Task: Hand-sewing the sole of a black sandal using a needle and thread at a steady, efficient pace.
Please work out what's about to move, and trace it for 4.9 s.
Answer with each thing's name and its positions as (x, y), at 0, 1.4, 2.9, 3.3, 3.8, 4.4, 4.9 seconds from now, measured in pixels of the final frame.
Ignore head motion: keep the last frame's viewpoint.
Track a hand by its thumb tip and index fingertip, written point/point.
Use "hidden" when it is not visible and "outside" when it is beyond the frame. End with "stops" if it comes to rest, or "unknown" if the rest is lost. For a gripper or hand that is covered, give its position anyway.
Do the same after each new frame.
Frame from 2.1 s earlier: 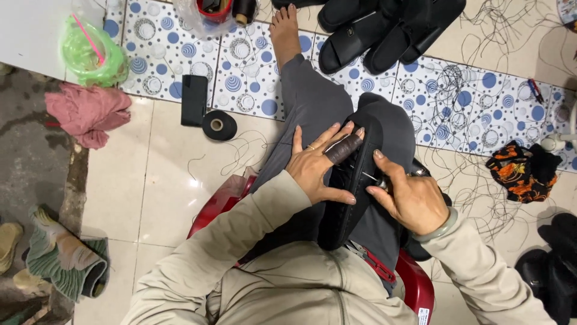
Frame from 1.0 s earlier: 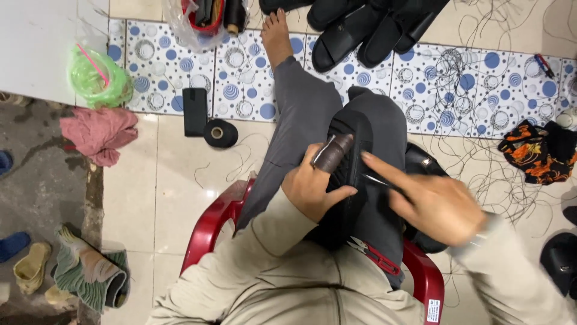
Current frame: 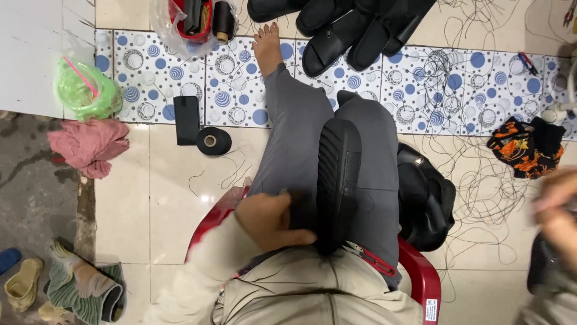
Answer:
wooden-handled sewing awl: (561, 206) (391, 182) (379, 181) (378, 183) (422, 211) (374, 193) (489, 227)
black sewing thread: (379, 190) hidden hidden (329, 168) (372, 189) (351, 183) hidden
left hand: (312, 239)/(282, 220) (348, 204)/(336, 133) (334, 222)/(331, 214) (322, 187)/(322, 157) (346, 195)/(334, 180) (342, 220)/(328, 175) (295, 51)/(316, 47)
right hand: (541, 208)/(537, 208) (374, 192)/(361, 169) (362, 185)/(356, 156) (362, 187)/(354, 164) (414, 212)/(408, 213) (360, 189)/(364, 192) (463, 228)/(466, 229)

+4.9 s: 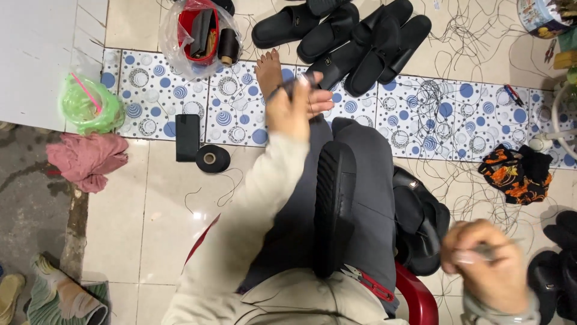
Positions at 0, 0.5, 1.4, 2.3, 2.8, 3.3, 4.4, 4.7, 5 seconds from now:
wooden-handled sewing awl: (482, 252) (495, 220) (396, 201) (380, 200) (380, 200) (380, 200) (376, 193) (390, 199) (441, 225)
black sewing thread: hidden hidden hidden hidden hidden hidden (324, 177) (337, 183) (379, 204)
left hand: (300, 79)/(319, 76) (229, 122)/(210, 116) (344, 216)/(338, 152) (329, 208)/(320, 157) (324, 208)/(316, 168) (314, 199)/(306, 183) (319, 188)/(312, 157) (339, 200)/(327, 155) (351, 204)/(335, 186)
right hand: (458, 253)/(461, 254) (480, 219)/(498, 204) (387, 211)/(360, 187) (412, 255)/(417, 217) unknown

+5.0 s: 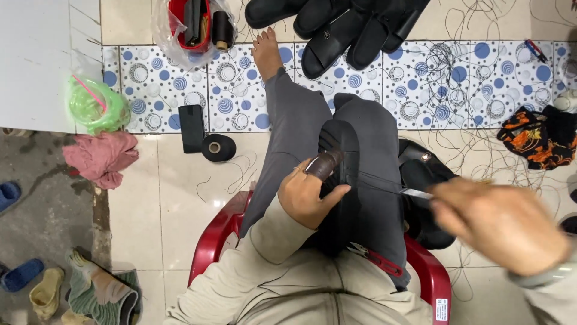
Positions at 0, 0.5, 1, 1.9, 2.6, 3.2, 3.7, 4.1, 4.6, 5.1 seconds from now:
wooden-handled sewing awl: (447, 200) (379, 181) outside (370, 195) (387, 188) (379, 180) (374, 181) (383, 182) (368, 177) (362, 182)
black sewing thread: (379, 183) (291, 175) (287, 171) hidden hidden hidden hidden hidden hidden hidden
left hand: (349, 186)/(332, 168) (365, 206)/(325, 167) (358, 214)/(328, 166) (262, 49)/(281, 50) (334, 203)/(324, 131) (341, 200)/(331, 132) (332, 204)/(315, 131) (342, 199)/(331, 133) (338, 201)/(326, 132) (314, 199)/(313, 195)
right hand: (434, 212)/(420, 197) (365, 189)/(366, 183) outside (352, 187)/(363, 202) (367, 199)/(348, 179) (360, 190)/(349, 174) (352, 194)/(347, 164) (364, 188)/(346, 163) (348, 188)/(342, 155) (352, 186)/(340, 162)

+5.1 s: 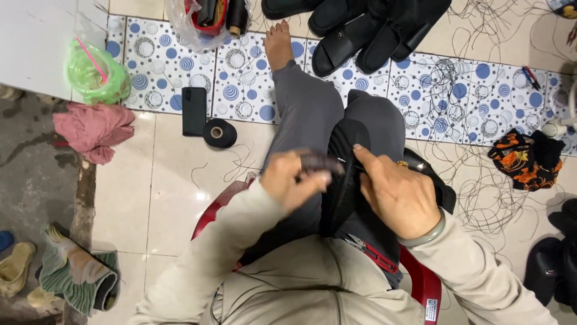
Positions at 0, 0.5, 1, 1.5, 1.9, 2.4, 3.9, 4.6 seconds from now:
wooden-handled sewing awl: (374, 173) (467, 201) (392, 179) (427, 204) (444, 228) (471, 197) (383, 170) (388, 176)
black sewing thread: hidden (383, 173) (364, 183) (373, 182) hidden hidden hidden (342, 160)
left hand: (330, 182)/(328, 179) (349, 183)/(320, 176) (347, 185)/(336, 142) (332, 194)/(316, 184) (325, 54)/(333, 65) (273, 74)/(262, 77) (347, 182)/(345, 122) (337, 174)/(331, 129)
right hand: (366, 175)/(358, 149) (437, 206)/(429, 170) (375, 179)/(371, 175) (401, 206)/(402, 210) (425, 221)/(424, 230) (450, 198)/(455, 180) (368, 180)/(371, 150) (378, 178)/(364, 153)

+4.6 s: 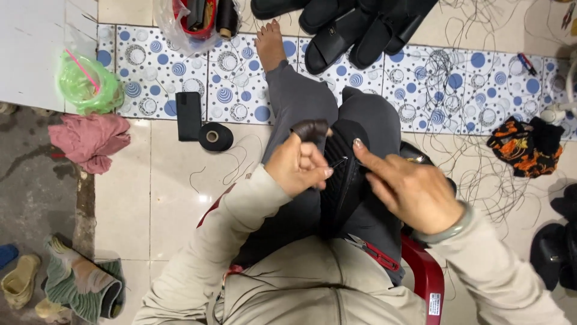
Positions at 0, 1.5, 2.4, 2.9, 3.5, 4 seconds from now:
wooden-handled sewing awl: (383, 175) (390, 161) (463, 194) (484, 172) (404, 170) (407, 166)
black sewing thread: (337, 161) (299, 160) hidden hidden hidden hidden
left hand: (332, 175)/(325, 131) (359, 191)/(350, 142) (330, 52)/(335, 62) (262, 84)/(254, 81) (354, 177)/(334, 127) (353, 178)/(342, 121)
right hand: (374, 178)/(358, 153) (360, 176)/(362, 172) (442, 187)/(446, 199) (463, 175)/(470, 154) (391, 177)/(374, 150) (392, 176)/(374, 150)

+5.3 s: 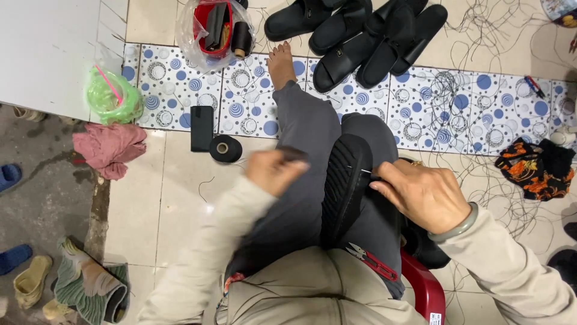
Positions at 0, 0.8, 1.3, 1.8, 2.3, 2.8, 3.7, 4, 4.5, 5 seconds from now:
wooden-handled sewing awl: (388, 177) (382, 179) (389, 181) (384, 174) (398, 175) (433, 184) (386, 166) (361, 118) (356, 127) (448, 136)
black sewing thread: hidden hidden hidden (339, 164) (359, 172) (381, 181) (277, 173) (333, 157) hidden hidden
left hand: (304, 168)/(297, 153) (326, 189)/(318, 190) (343, 216)/(343, 209) (335, 179)/(325, 138) (344, 182)/(327, 132) (349, 206)/(335, 185) (353, 205)/(331, 184) (340, 218)/(335, 210) (318, 18)/(342, 14) (236, 113)/(222, 108)
right hand: (373, 185)/(381, 179) (372, 181)/(359, 156) (375, 185)/(367, 164) (370, 177)/(360, 159) (393, 183)/(361, 154) (409, 185)/(414, 197) (378, 154)/(378, 160) (340, 118)/(344, 124) (343, 117)/(348, 128) (430, 142)/(433, 125)

